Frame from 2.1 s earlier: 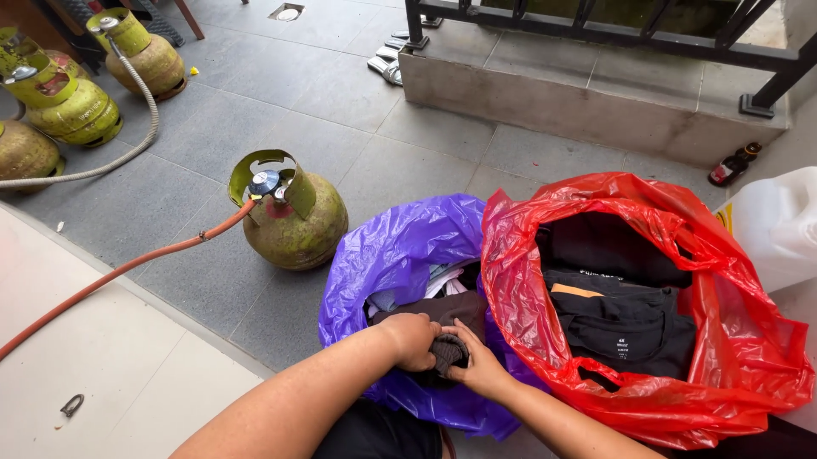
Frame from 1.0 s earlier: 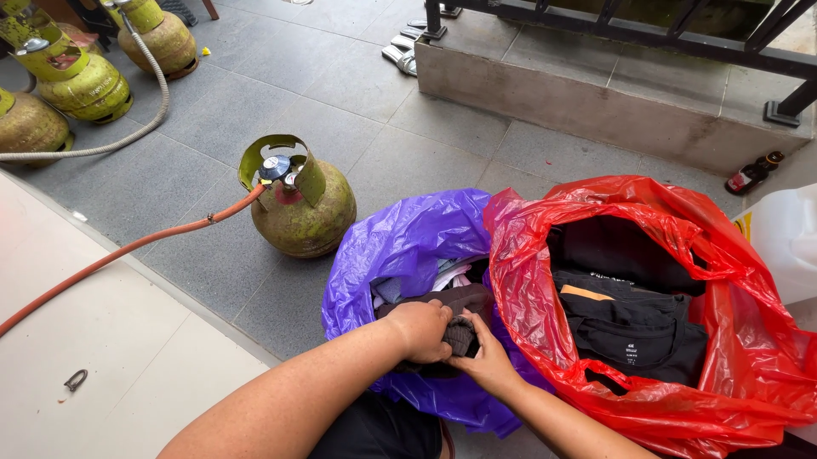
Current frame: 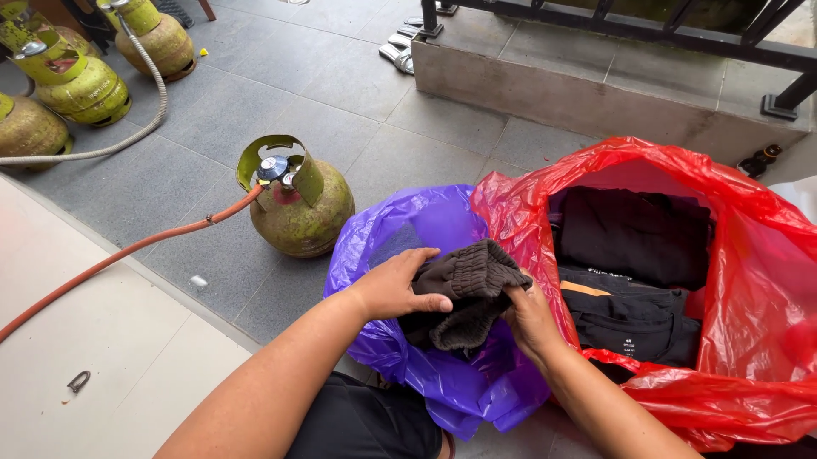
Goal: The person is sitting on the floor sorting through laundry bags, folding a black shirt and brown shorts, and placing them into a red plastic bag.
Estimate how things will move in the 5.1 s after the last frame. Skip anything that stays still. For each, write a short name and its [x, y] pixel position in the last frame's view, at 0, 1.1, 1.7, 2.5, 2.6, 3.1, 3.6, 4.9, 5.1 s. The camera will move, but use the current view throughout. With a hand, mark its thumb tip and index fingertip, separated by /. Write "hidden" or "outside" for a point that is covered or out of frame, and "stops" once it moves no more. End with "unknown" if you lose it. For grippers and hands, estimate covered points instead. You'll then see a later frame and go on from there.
dark brown shorts: [462, 293] [473, 281] [475, 276] [476, 277] [474, 280] [473, 304] [450, 305] [467, 279] [470, 280]
left hand: [450, 307]/[436, 251] [403, 317]/[388, 267] [399, 314]/[382, 283] [403, 301]/[390, 277] [408, 286]/[397, 266] [477, 282]/[446, 266] [468, 287]/[444, 261] [413, 254]/[423, 232] [388, 243]/[400, 228]
right hand: [499, 280]/[498, 264] [527, 261]/[522, 251] [530, 253]/[516, 247] [514, 263]/[508, 256] [510, 269]/[508, 259] [472, 301]/[477, 271] [457, 326]/[463, 298] [516, 270]/[525, 253] [539, 256]/[551, 241]

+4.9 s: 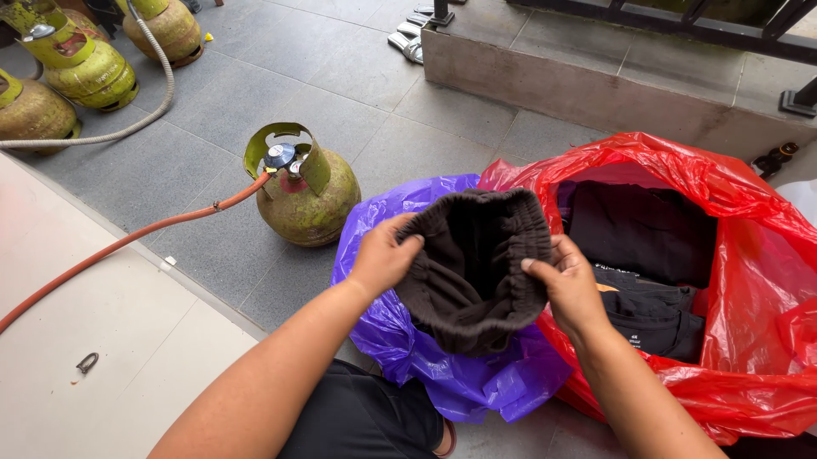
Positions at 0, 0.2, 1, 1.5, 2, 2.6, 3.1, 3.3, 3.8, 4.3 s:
dark brown shorts: [472, 272] [476, 272] [465, 301] [469, 298] [468, 295] [496, 281] [474, 216] [487, 232] [516, 257] [493, 217]
left hand: [419, 245]/[428, 223] [393, 233]/[405, 218] [440, 291]/[429, 251] [433, 292]/[427, 254] [411, 239]/[431, 227] [480, 218]/[488, 199] [422, 130]/[416, 112] [467, 153]/[468, 137] [504, 174]/[515, 156] [387, 131]/[389, 118]
right hand: [522, 263]/[532, 246] [546, 249]/[559, 234] [493, 285]/[496, 265] [500, 277]/[506, 258] [510, 287]/[513, 255] [524, 200]/[505, 161] [548, 239]/[545, 225] [547, 221]/[553, 189] [548, 274]/[556, 227] [625, 195]/[620, 190]

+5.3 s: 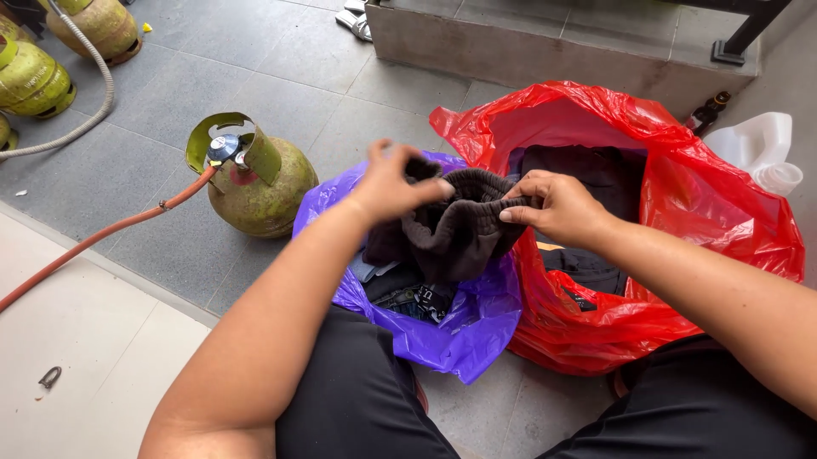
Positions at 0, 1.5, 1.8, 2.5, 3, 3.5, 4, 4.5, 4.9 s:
dark brown shorts: [449, 224] [464, 249] [466, 253] [465, 266] [462, 274] [463, 265] [462, 270] stops
left hand: [446, 184]/[416, 157] [423, 203]/[426, 195] [439, 209]/[453, 195] [471, 224]/[467, 210] [482, 243]/[484, 212] [462, 232]/[462, 212] [465, 240]/[469, 220] [469, 242]/[470, 226] [464, 240]/[464, 218]
right hand: [507, 219]/[507, 204] [525, 201]/[522, 205] [509, 215]/[502, 215] [495, 236]/[495, 223] [486, 250]/[488, 230] [491, 240]/[489, 232] [486, 238]/[484, 213] [490, 247]/[492, 230] [493, 250]/[495, 236]

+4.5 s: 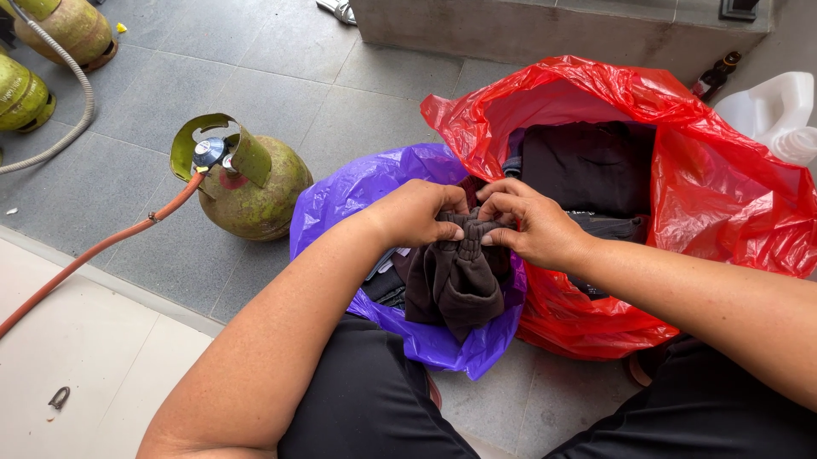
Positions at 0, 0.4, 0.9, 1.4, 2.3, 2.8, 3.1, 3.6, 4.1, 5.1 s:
dark brown shorts: [457, 272] [457, 271] [458, 271] [461, 272] [465, 278] [431, 257] [439, 260] [458, 244] [458, 215] [465, 240]
left hand: [459, 238]/[459, 221] [454, 236]/[453, 212] [461, 228]/[443, 210] [460, 236]/[460, 209] [488, 244]/[463, 212] [430, 231]/[439, 190] [469, 238]/[439, 189] [443, 284]/[425, 244] [371, 206]/[371, 200] [450, 292]/[422, 207]
right hand: [481, 243]/[482, 225] [485, 243]/[487, 229] [484, 240]/[489, 226] [484, 241]/[488, 228] [484, 228]/[486, 215] [466, 240]/[477, 165] [459, 241]/[451, 201] [492, 219]/[485, 181] [562, 186]/[552, 152] [494, 244]/[487, 206]

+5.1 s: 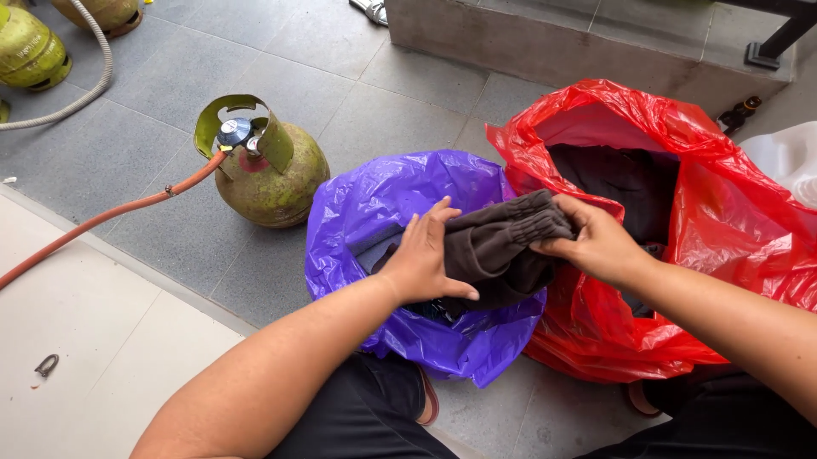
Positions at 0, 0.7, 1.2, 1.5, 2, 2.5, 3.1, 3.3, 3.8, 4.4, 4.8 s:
dark brown shorts: [498, 249] [491, 268] [483, 269] [483, 269] [481, 276] [479, 278] stops
left hand: [477, 298]/[457, 212] [489, 278]/[479, 231] [493, 272]/[473, 244] [490, 269]/[472, 244] [491, 278]/[474, 250] [495, 287]/[477, 252] [499, 299]/[486, 258] [496, 285]/[490, 256] [500, 293]/[504, 241] [487, 259]/[486, 238] [485, 257]/[482, 235]
right hand: [528, 256]/[525, 217] [504, 270]/[501, 229] [502, 261]/[503, 240] [506, 258]/[506, 248] [505, 273]/[514, 267] [502, 278]/[513, 272] [495, 302]/[500, 277] [490, 305]/[496, 270] [493, 297]/[496, 275] [492, 274]/[489, 233] [499, 260]/[510, 257]

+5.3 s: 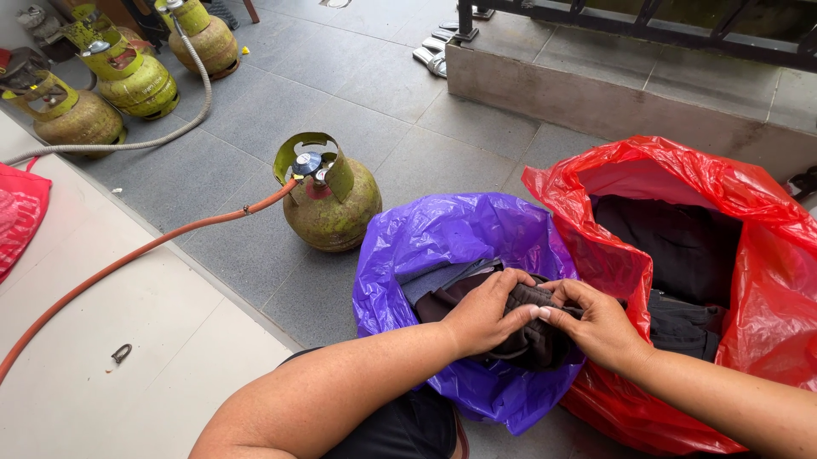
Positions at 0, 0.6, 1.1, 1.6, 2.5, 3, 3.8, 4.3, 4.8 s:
left hand: [537, 310]/[531, 282] [534, 328]/[518, 286] [531, 325]/[519, 288] [528, 332]/[517, 294] [523, 332]/[516, 300] [524, 335]/[518, 302] [524, 332]/[518, 299] [525, 334]/[519, 300] [526, 334]/[521, 293]
right hand: [541, 313]/[552, 316] [540, 316]/[553, 314] [543, 316]/[549, 314] [546, 323]/[551, 320] stops

